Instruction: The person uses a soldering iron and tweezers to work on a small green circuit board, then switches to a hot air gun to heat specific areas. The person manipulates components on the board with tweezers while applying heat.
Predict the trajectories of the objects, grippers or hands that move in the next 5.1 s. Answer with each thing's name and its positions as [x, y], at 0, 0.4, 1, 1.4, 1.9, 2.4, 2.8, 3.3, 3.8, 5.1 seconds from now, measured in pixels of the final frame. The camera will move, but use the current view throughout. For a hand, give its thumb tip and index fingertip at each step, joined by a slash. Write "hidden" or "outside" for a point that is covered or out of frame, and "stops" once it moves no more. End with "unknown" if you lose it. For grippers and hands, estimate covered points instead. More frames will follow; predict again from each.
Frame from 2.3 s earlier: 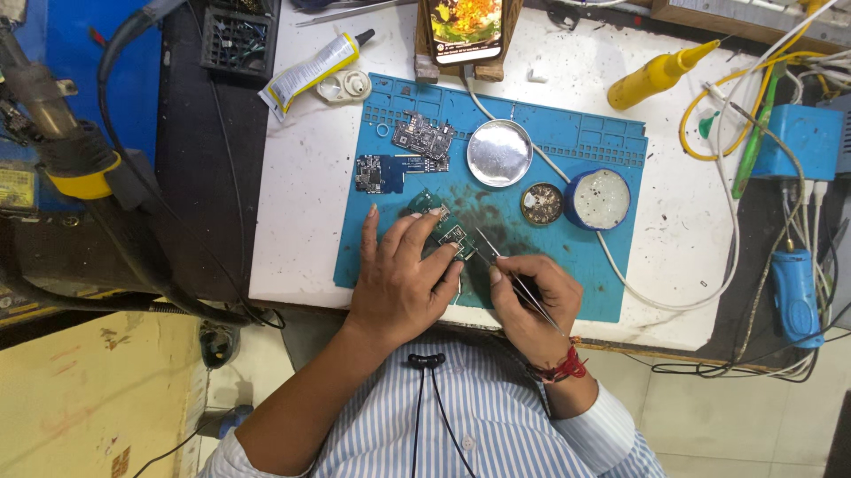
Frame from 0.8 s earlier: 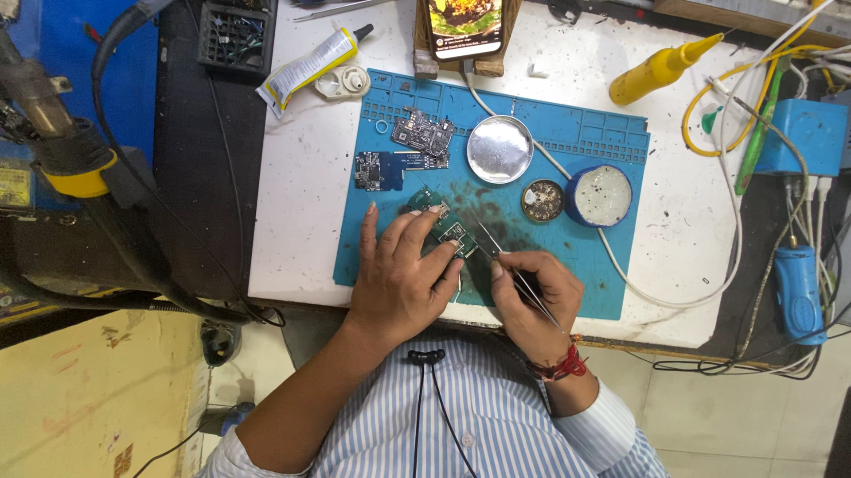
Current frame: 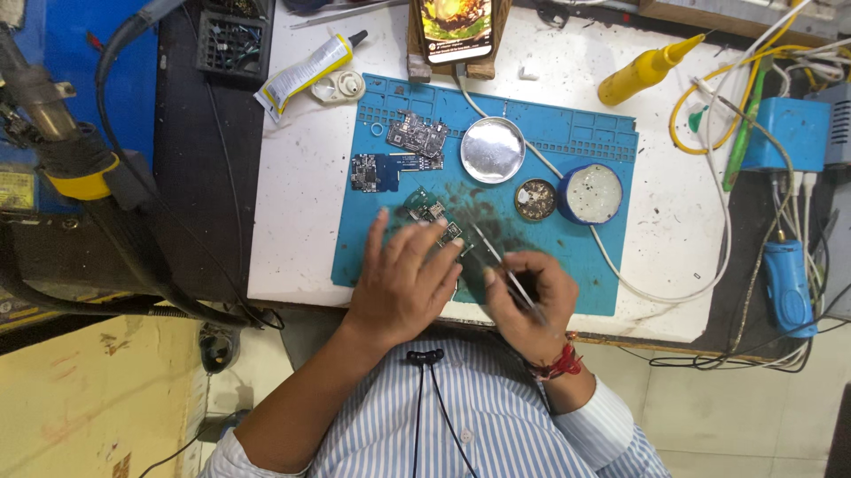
metal tweezers: [507, 274] [423, 346] [221, 475] [337, 271] [401, 245] [406, 249] stops
black soldering iron: hidden hidden hidden [592, 305] [563, 313] [516, 303] stops
left hand: [459, 268]/[454, 242] [410, 305]/[415, 282] [274, 442]/[270, 420] [395, 270]/[396, 258] [436, 243]/[434, 234] stops
right hand: [491, 271]/[509, 258] [459, 314]/[450, 296] [194, 5]/outside [557, 276]/[558, 259] [537, 288]/[536, 269] [485, 279]/[497, 278] stops

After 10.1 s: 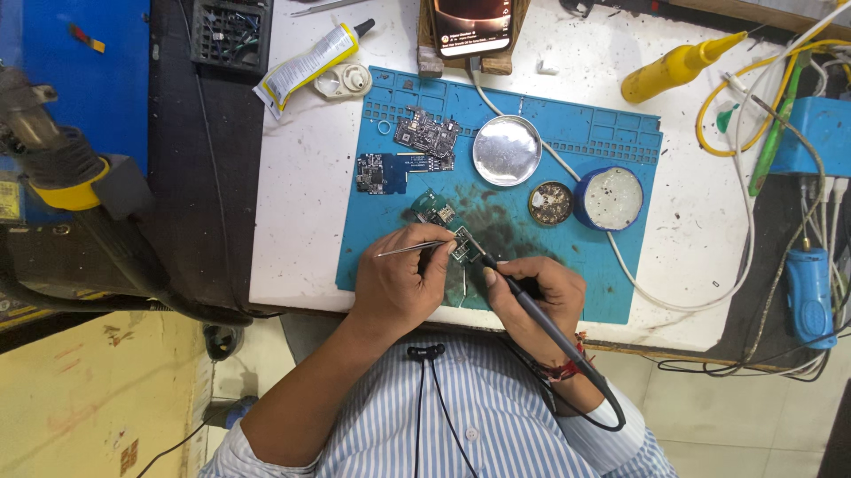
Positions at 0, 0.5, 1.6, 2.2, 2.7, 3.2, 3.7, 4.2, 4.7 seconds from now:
metal tweezers: [418, 247] [417, 246] [416, 244] [416, 244] [416, 244] [417, 245] [413, 238] [494, 65] [383, 159]
black soldering iron: [525, 303] [528, 302] [528, 302] [528, 304] [526, 305] [524, 304] [527, 303] [541, 318] [534, 313]
left hand: [451, 243]/[444, 236] [452, 243]/[445, 236] [446, 241]/[441, 234] [446, 242]/[443, 234] [447, 241]/[442, 234] [445, 241]/[439, 234] [446, 240]/[441, 234] [455, 60]/[440, 41] [368, 186]/[353, 171]

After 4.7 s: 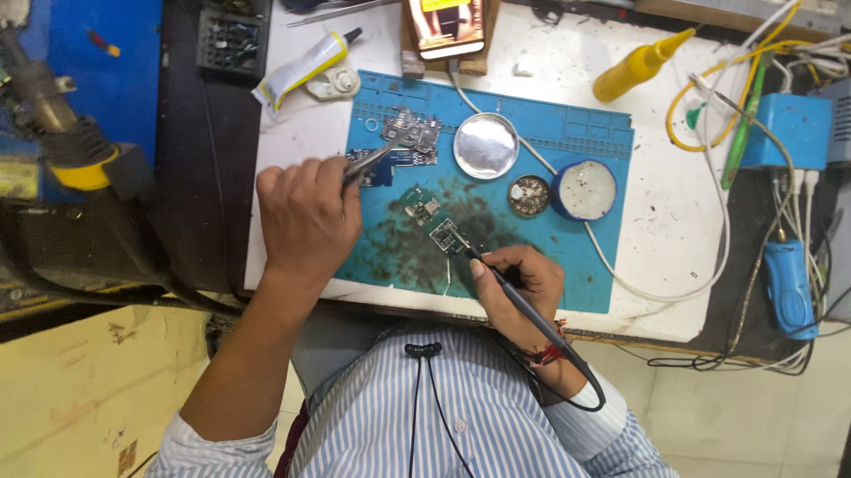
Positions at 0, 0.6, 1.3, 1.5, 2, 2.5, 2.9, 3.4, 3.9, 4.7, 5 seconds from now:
metal tweezers: [372, 159] [317, 135] stops
left hand: [359, 183]/[345, 169] outside/[551, 468] outside outside [435, 262]/[427, 251] [443, 264]/[438, 246] [434, 264]/[436, 241] [433, 246]/[426, 200] [440, 246]/[424, 203] [438, 243]/[431, 210] [439, 244]/[432, 211]

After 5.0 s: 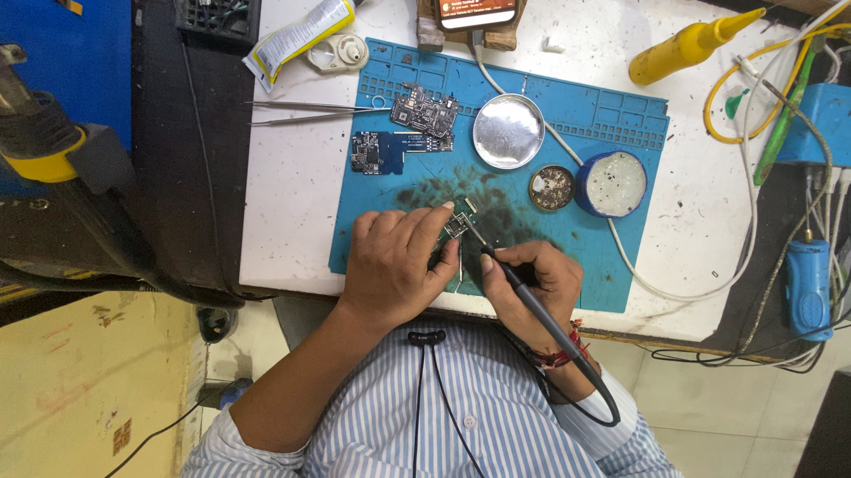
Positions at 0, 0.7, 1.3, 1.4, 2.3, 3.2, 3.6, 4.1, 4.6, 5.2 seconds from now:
black soldering iron: [524, 292] [521, 295] [521, 294] [522, 291] [521, 293] [520, 292] [523, 293] [534, 293] [539, 293] [548, 290]
left hand: [453, 242]/[447, 207] [452, 243]/[446, 206] [452, 243]/[446, 206] [452, 243]/[446, 206] [450, 243]/[445, 206] [452, 244]/[445, 205] [451, 245]/[444, 206] [452, 242]/[447, 206] [486, 36]/outside [449, 254]/[432, 212]
right hand: [487, 259]/[501, 255] [484, 259]/[498, 255] [483, 258]/[497, 253] [485, 257]/[498, 252] [484, 258]/[497, 253] [482, 256]/[494, 249] [487, 258]/[500, 253] [501, 258]/[513, 257] [508, 253]/[521, 252] [517, 251]/[528, 250]

